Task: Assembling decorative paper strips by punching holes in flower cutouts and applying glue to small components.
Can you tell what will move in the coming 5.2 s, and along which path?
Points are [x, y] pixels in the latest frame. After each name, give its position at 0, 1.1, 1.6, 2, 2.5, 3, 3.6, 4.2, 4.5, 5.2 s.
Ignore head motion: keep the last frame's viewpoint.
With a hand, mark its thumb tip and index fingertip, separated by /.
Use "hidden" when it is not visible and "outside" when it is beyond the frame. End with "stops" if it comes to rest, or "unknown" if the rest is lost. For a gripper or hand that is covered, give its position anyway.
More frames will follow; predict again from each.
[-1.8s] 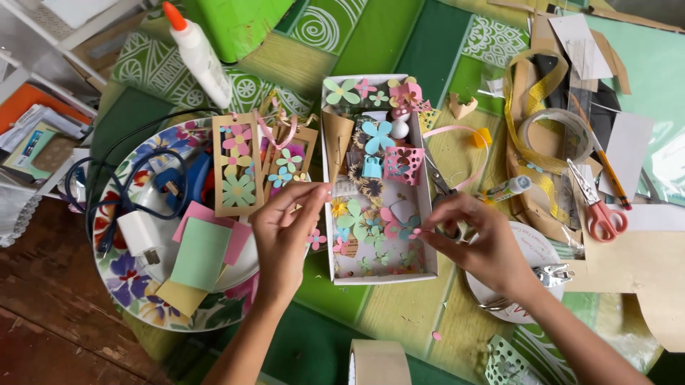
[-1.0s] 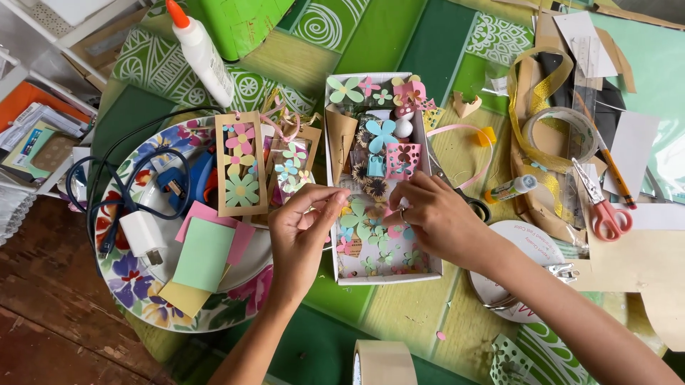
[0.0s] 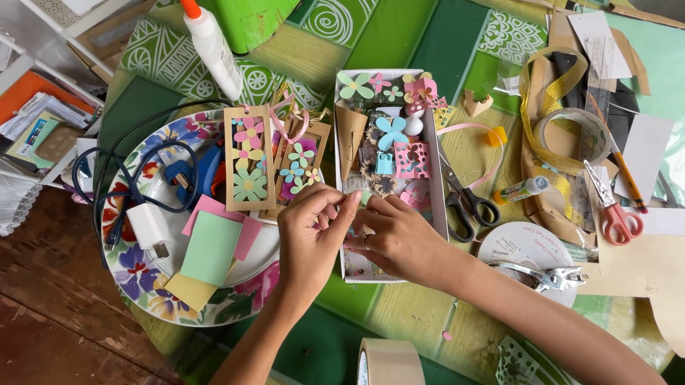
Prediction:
small pink paper flower: hidden [396, 222] [377, 211] [375, 216] [379, 210] stops
left hand: [358, 195]/[353, 213] [399, 230]/[401, 226] [375, 222]/[377, 217] [371, 225]/[372, 219] [374, 218]/[374, 215] stops
right hand: [354, 249]/[355, 246] [401, 225]/[395, 219] [400, 226]/[396, 233] [418, 210]/[420, 220] [424, 258]/[417, 264] [417, 250]/[419, 256] [406, 254]/[423, 265] [425, 225]/[428, 230] [424, 210]/[421, 214] [417, 216]/[408, 229]

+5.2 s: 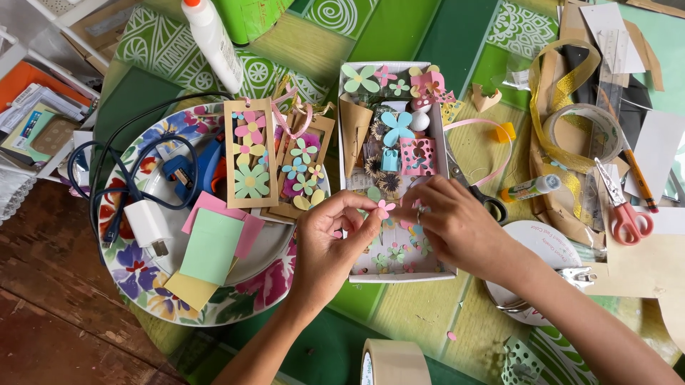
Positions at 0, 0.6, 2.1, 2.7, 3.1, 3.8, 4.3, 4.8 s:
right hand: [424, 216]/[414, 229] [403, 222]/[411, 233] [401, 219]/[414, 224] [421, 255]/[433, 266] [441, 243]/[425, 246] [427, 199]/[406, 209] [437, 197]/[434, 209] [433, 218]/[430, 227]

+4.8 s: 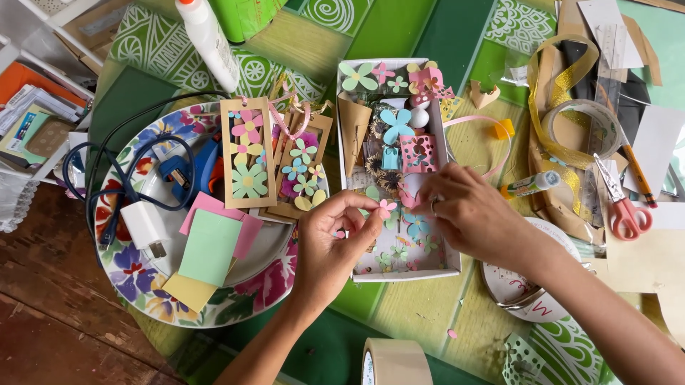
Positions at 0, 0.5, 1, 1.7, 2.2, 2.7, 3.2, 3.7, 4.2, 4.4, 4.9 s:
small pink paper flower: [386, 209] [386, 209] [385, 209] [386, 209] [386, 209] [387, 210] [388, 209] [387, 210] [388, 210] [388, 209] [406, 230]
left hand: [382, 217]/[384, 212] [382, 217]/[384, 213] [383, 218]/[385, 212] [383, 219]/[385, 213] [383, 217]/[385, 212] [384, 219]/[384, 213] [382, 219]/[384, 214] [383, 220]/[385, 214] [385, 218]/[386, 213] [385, 219]/[385, 213] [406, 243]/[402, 234]
right hand: [432, 216]/[430, 225] [444, 208]/[447, 214] [448, 199]/[445, 193] [444, 194]/[445, 191] [438, 197]/[436, 190] [445, 196]/[449, 194] [441, 200]/[444, 196] [448, 202]/[447, 194] [442, 198]/[438, 191] [437, 203]/[433, 192] [434, 235]/[433, 226]

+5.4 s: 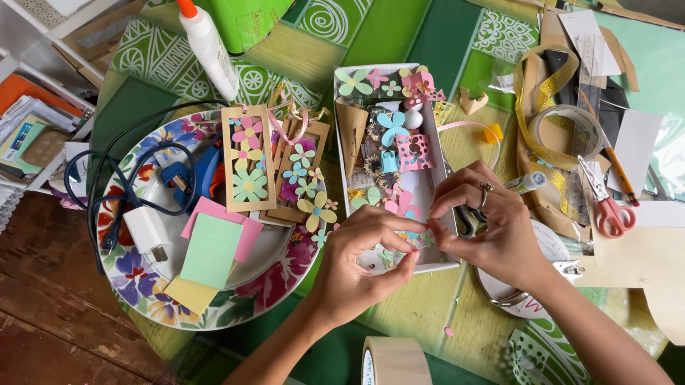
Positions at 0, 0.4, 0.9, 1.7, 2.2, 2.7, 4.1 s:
small pink paper flower: [414, 251] [413, 251] [406, 240] stops
small clear glue tube: [527, 183] [527, 183] [523, 184] [519, 186] [517, 187] [513, 188] [525, 191]
left hand: [418, 254]/[410, 257] [417, 252]/[408, 256] [405, 239]/[398, 247] stops
right hand: [431, 225]/[434, 221] [425, 226]/[435, 218] [470, 213]/[471, 208] [557, 189]/[548, 184] [550, 189]/[532, 175] [542, 179]/[521, 176] [556, 190]/[546, 184]

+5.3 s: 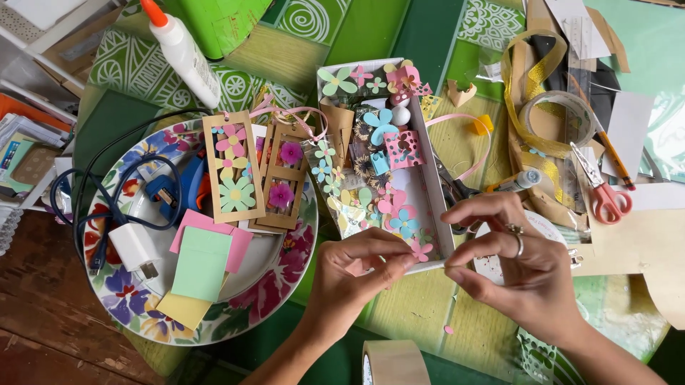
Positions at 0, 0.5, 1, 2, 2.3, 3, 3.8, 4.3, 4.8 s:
small pink paper flower: [421, 250] [422, 264] [425, 266] [429, 268] [431, 269] [421, 261] [425, 252] [418, 224] hidden
left hand: [410, 261]/[418, 255] [418, 273]/[424, 270] [420, 275]/[426, 273] [425, 276]/[430, 273] [425, 277]/[432, 277] [415, 266]/[420, 264] [416, 258]/[425, 250] [357, 218]/[358, 219] [349, 206]/[346, 209]
right hand: [453, 272]/[450, 267] [436, 269]/[434, 266] [428, 272]/[434, 265] [435, 273]/[429, 247] [431, 275]/[430, 249] [453, 250]/[435, 243] [446, 256]/[442, 227] [431, 224]/[433, 206] [417, 211]/[413, 206]

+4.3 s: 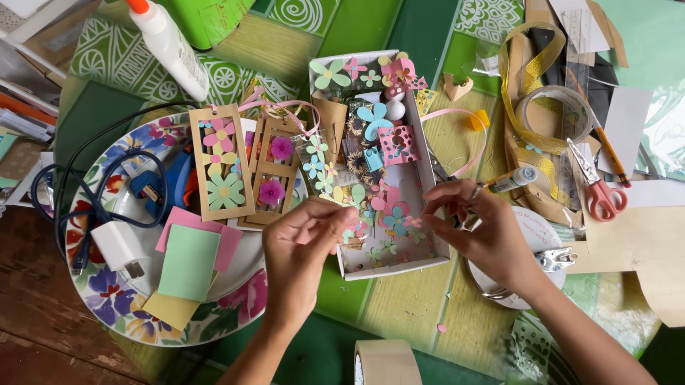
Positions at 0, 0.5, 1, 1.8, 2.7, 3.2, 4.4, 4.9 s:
white cardboard box of paper flowers: [378, 165] [378, 165] [378, 165] [378, 165] [367, 210] stops
clear bookmark strip with pastel flowers: [323, 176] [323, 176] [323, 176] [233, 172] stops
left hand: [350, 217]/[352, 218] [342, 204]/[340, 207] [324, 205]/[309, 167] [196, 177]/[170, 135] [361, 268]/[365, 268] [380, 307]/[373, 303] [362, 229]/[364, 230] [377, 238]/[378, 242]
right hand: [426, 221]/[428, 203] [412, 208]/[409, 203] [439, 197]/[426, 189] [454, 190]/[442, 175] [412, 302]/[395, 304] [408, 282]/[414, 278] [415, 279]/[412, 275] [482, 247]/[483, 249]

